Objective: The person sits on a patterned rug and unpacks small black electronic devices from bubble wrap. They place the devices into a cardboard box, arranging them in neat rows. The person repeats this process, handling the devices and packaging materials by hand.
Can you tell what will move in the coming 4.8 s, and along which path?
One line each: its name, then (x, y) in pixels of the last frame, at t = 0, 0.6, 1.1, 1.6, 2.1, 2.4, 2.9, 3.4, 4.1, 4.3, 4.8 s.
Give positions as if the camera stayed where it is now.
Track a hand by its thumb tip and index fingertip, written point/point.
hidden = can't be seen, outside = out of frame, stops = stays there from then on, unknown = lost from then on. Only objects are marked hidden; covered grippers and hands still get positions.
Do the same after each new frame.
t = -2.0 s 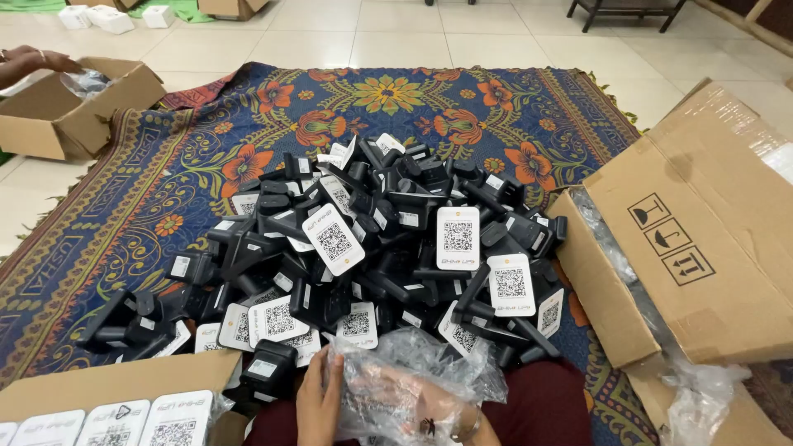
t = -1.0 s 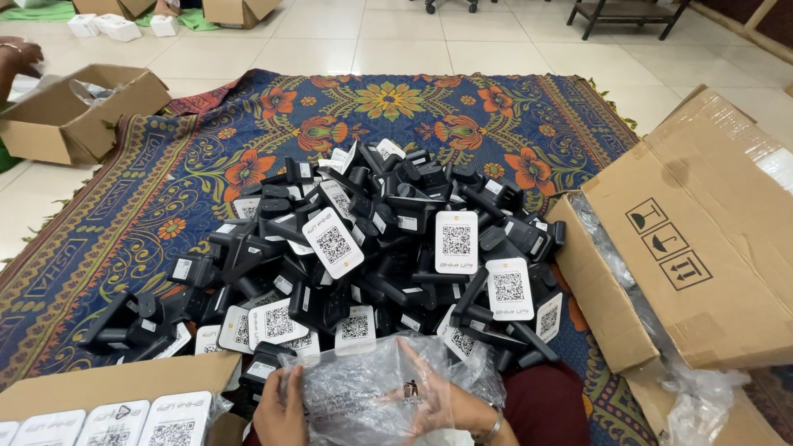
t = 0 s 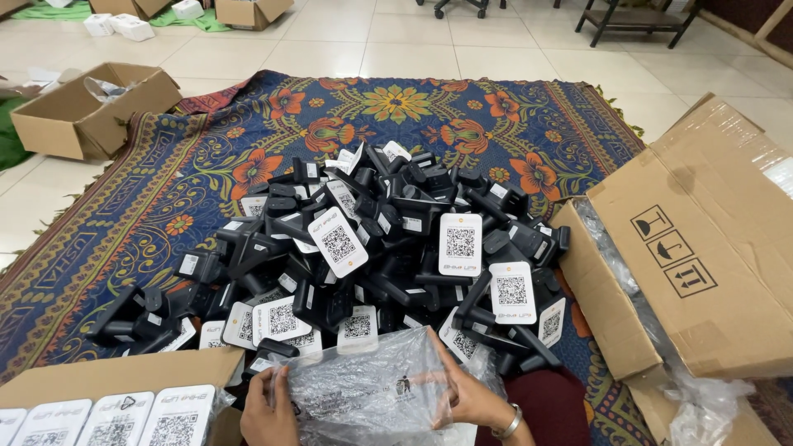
black device with white QR code face: (283, 318) (283, 318) (283, 318) (283, 318) (283, 318) (283, 318) (281, 316) (433, 319) (418, 349) (412, 349) (401, 356)
clear plastic bag: (365, 389) (353, 387) (374, 386) (381, 396) (270, 385) (223, 397) (260, 385) (302, 373) (369, 352) (341, 363) (344, 371)
left hand: (281, 370)/(273, 376) (385, 374)/(351, 348) (410, 410)/(403, 380) (375, 391)/(377, 384) (253, 399)/(235, 382) (204, 429)/(178, 406) (256, 418)/(236, 378) (327, 396)/(323, 346) (372, 373)/(373, 326) (369, 371)/(368, 325) (383, 388)/(387, 336)
right hand: (431, 424)/(433, 326) (389, 435)/(401, 337) (410, 411)/(401, 336) (385, 431)/(385, 345) (386, 361)/(383, 350) (313, 346)/(323, 321) (312, 308)/(308, 290) (459, 323)/(455, 315) (453, 323)/(440, 317) (449, 333)/(440, 325) (437, 344)/(432, 335)

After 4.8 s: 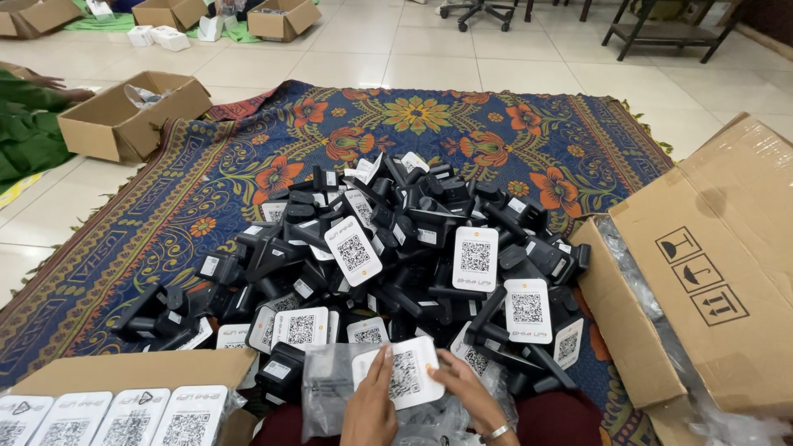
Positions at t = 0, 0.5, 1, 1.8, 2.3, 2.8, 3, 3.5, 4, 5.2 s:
black device with white QR code face: (400, 374) (344, 397) (382, 403) (372, 403) (386, 405) (390, 415) (385, 417) (378, 430) (378, 432) (167, 420)
clear plastic bag: (341, 387) (339, 397) (385, 393) (374, 399) (385, 400) (389, 410) (385, 415) (377, 426) (377, 430) (158, 428)
left hand: (379, 407)/(387, 353) (396, 397)/(401, 351) (399, 417)/(398, 368) (342, 405)/(331, 379) (329, 371)/(332, 369) (379, 379)/(384, 371) (373, 380)/(371, 363) (376, 395)/(375, 390) (371, 388)/(371, 381) outside/(160, 433)
right hand: (437, 364)/(434, 353) (398, 393)/(395, 377) (405, 410)/(398, 396) (386, 422)/(387, 421) (395, 416)/(419, 347) (387, 394)/(384, 389) (383, 378)/(386, 370) (387, 391)/(391, 385) (381, 418)/(384, 387) (216, 381)/(220, 380)

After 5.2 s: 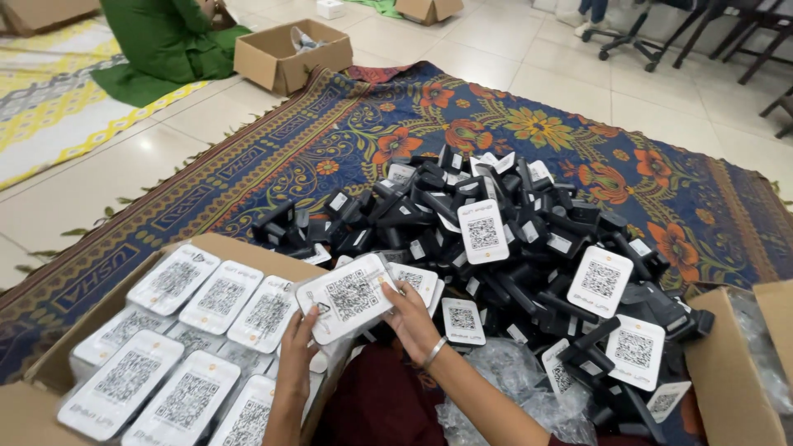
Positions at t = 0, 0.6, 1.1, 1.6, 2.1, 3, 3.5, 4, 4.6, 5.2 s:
black device with white QR code face: (348, 297) (206, 309) (71, 306) (57, 347) (57, 347) hidden hidden hidden hidden hidden
clear plastic bag: (346, 300) (202, 313) (69, 314) (57, 348) (57, 348) hidden hidden hidden hidden hidden
clear plastic bag: hidden hidden hidden hidden hidden (491, 367) (518, 343) (519, 334) (516, 349) (545, 327)
left hand: (318, 312)/(315, 309) (175, 340)/(187, 337) (112, 388)/(115, 370) (131, 377)/(135, 356) (286, 310)/(264, 293) (475, 397)/(479, 386) (483, 328)/(483, 322) (484, 324)/(489, 316) (491, 306)/(497, 310) (490, 289)/(499, 299)
right hand: (389, 283)/(383, 285) (250, 297)/(253, 300) (130, 295)/(139, 294) (131, 323)/(129, 299) (426, 300)/(423, 282) (509, 402)/(511, 382) (533, 335)/(540, 318) (529, 347)/(532, 352) (553, 361)/(542, 343) (605, 362)/(592, 349)

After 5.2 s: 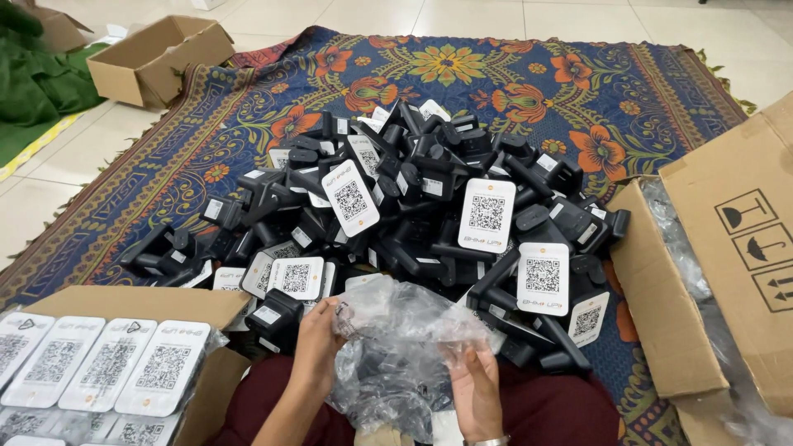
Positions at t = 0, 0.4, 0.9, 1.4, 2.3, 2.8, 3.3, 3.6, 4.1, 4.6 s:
clear plastic bag: (403, 325) (430, 330) (436, 326) (427, 346) (398, 343) (397, 339) (392, 342) (385, 345) (387, 345) (392, 321)
left hand: (334, 301)/(351, 306) (356, 291)/(358, 265) (402, 303)/(397, 301) (396, 301)/(398, 311) (350, 266)/(344, 266) (370, 285)/(358, 286) (360, 275)/(356, 286) (342, 269)/(343, 281) (335, 268)/(330, 274) (456, 347)/(449, 316)
right hand: (465, 348)/(462, 330) (492, 339)/(477, 340) (460, 348)/(458, 329) (463, 347)/(446, 330) (456, 351)/(437, 322) (452, 356)/(454, 314) (437, 361)/(447, 314) (442, 360)/(458, 313) (437, 359)/(457, 308) (414, 375)/(418, 354)

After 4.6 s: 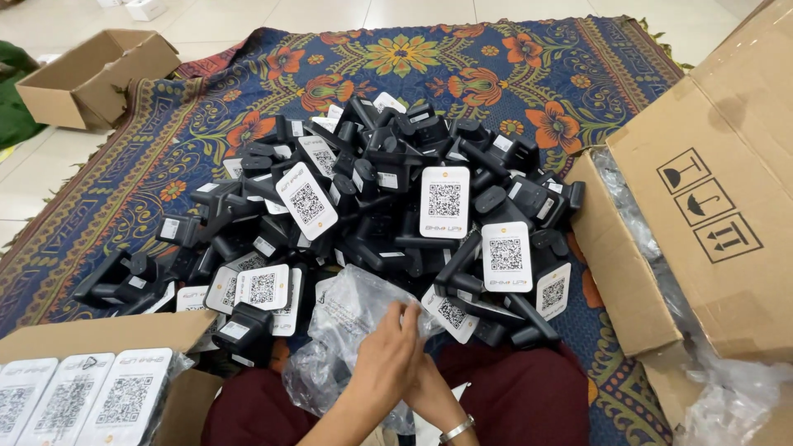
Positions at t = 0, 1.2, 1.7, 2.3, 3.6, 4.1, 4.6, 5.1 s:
clear plastic bag: (362, 320) (355, 327) (315, 344) (333, 399) (369, 362) (336, 383) (344, 374) (367, 367)
black device with white QR code face: (486, 310) (420, 357) (437, 314) (399, 353) (360, 367) (337, 382) (336, 386) (367, 374)
left hand: (422, 338)/(414, 309) (326, 319)/(339, 278) (289, 325)/(307, 273) (353, 320)/(370, 305) (395, 404)/(418, 344) (301, 383)/(308, 341) (306, 323)/(292, 291) (361, 350)/(364, 335)
right hand: (392, 370)/(393, 349) (437, 329)/(449, 335) (468, 333)/(450, 322) (437, 342)/(419, 330) (379, 373)/(383, 350) (363, 412)/(355, 397) (378, 377)/(398, 308) (368, 368)/(359, 358)

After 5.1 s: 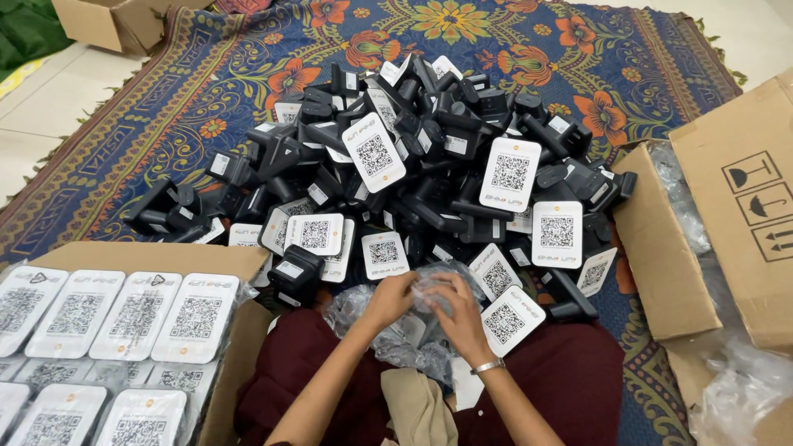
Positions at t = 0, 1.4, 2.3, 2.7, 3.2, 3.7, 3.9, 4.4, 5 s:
clear plastic bag: (428, 304) (231, 325) outside outside outside hidden hidden hidden hidden
black device with white QR code face: (428, 310) (230, 319) outside outside outside hidden hidden hidden hidden
clear plastic bag: hidden hidden hidden hidden (388, 296) (441, 295) (427, 306) (431, 294) (432, 292)
left hand: (413, 292)/(418, 279) (209, 298)/(212, 296) (18, 301)/(30, 309) (5, 316)/(17, 330) (187, 260)/(186, 261) (449, 334)/(439, 310) (434, 337)/(424, 318) (416, 283)/(403, 270) (384, 270)/(374, 267)
right hand: (433, 304)/(425, 293) (275, 330)/(278, 275) (141, 388)/(124, 339) (145, 397)/(123, 350) (241, 348)/(224, 314) (450, 338)/(467, 307) (433, 337)/(439, 335) (440, 280)/(442, 282) (484, 267)/(469, 281)

